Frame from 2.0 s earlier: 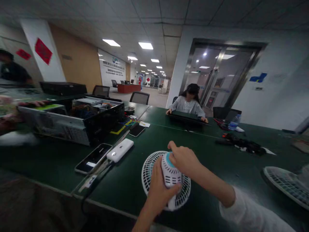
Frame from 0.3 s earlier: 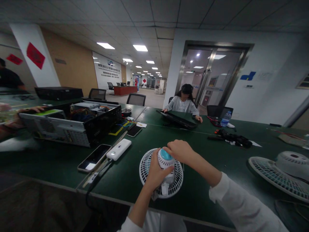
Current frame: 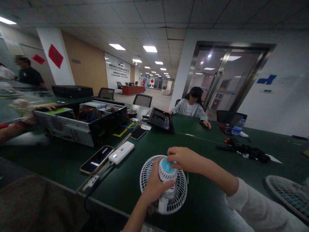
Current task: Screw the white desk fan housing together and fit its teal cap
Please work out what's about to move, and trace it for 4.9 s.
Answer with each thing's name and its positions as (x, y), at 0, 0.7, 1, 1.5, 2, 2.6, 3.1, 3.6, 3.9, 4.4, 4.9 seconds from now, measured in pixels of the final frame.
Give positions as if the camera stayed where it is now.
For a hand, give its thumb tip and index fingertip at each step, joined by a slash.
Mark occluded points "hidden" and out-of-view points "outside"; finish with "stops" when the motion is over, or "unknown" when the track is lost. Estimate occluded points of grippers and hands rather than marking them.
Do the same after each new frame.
right hand: (172, 166)/(167, 163) (171, 162)/(165, 160) (170, 166)/(168, 165) (173, 166)/(167, 163) (169, 162)/(166, 157) (166, 157)/(166, 156) (167, 163)/(168, 163) (171, 164)/(165, 159) (169, 165)/(166, 161) (166, 158)/(170, 160) (169, 159)/(169, 157)

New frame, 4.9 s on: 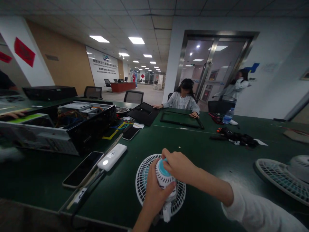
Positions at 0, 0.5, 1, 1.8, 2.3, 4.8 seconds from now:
white desk fan housing: (162, 185) (162, 185) (163, 185) (164, 187) (164, 190) (223, 154)
round teal cap: (165, 168) (165, 168) (166, 169) (166, 168) (173, 170) hidden
left hand: (172, 180)/(159, 159) (172, 181)/(158, 160) (172, 181)/(158, 160) (152, 172)/(146, 164) (150, 181)/(144, 177) (213, 148)/(207, 143)
right hand: (164, 160)/(163, 158) (167, 166)/(167, 166) (171, 166)/(165, 167) (165, 160)/(169, 166) (172, 161)/(175, 168) unknown

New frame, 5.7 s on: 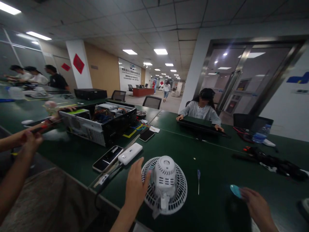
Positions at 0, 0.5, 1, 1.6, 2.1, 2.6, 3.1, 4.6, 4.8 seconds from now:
small blue-handled screwdriver: (198, 180) (198, 180) (198, 180) (198, 180) (198, 180) (198, 180) hidden (174, 156) (173, 155)
left hand: (152, 172)/(146, 160) (171, 180)/(160, 159) stops
right hand: (243, 183)/(242, 186) (205, 162)/(202, 161) (179, 148)/(178, 143) (171, 168)/(168, 169) (170, 171)/(168, 173) (170, 170)/(167, 176) (178, 167)/(170, 166) (179, 148)/(173, 139) (177, 148)/(172, 140)

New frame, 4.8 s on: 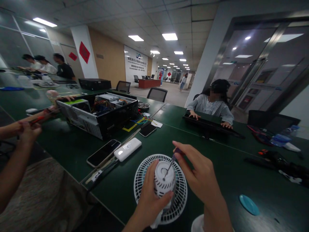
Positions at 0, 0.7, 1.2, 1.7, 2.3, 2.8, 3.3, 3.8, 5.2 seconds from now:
small blue-handled screwdriver: (172, 162) (171, 161) (171, 164) (171, 167) stops
right hand: (178, 155)/(171, 144) (179, 158)/(168, 144) (173, 159)/(167, 150) (172, 159)/(167, 152) (174, 161)/(165, 147) (177, 158)/(167, 145) (173, 159)/(165, 147) (174, 158)/(169, 149) (175, 159)/(168, 145)

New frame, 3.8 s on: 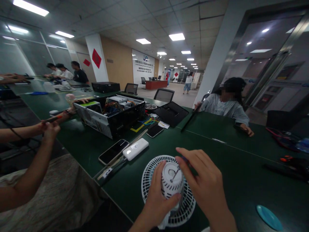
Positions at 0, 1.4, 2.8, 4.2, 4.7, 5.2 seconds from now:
right hand: (182, 159)/(176, 150) (183, 160)/(175, 146) (182, 162)/(175, 150) (184, 160)/(178, 156) (180, 161)/(175, 152) (182, 163)/(174, 153)

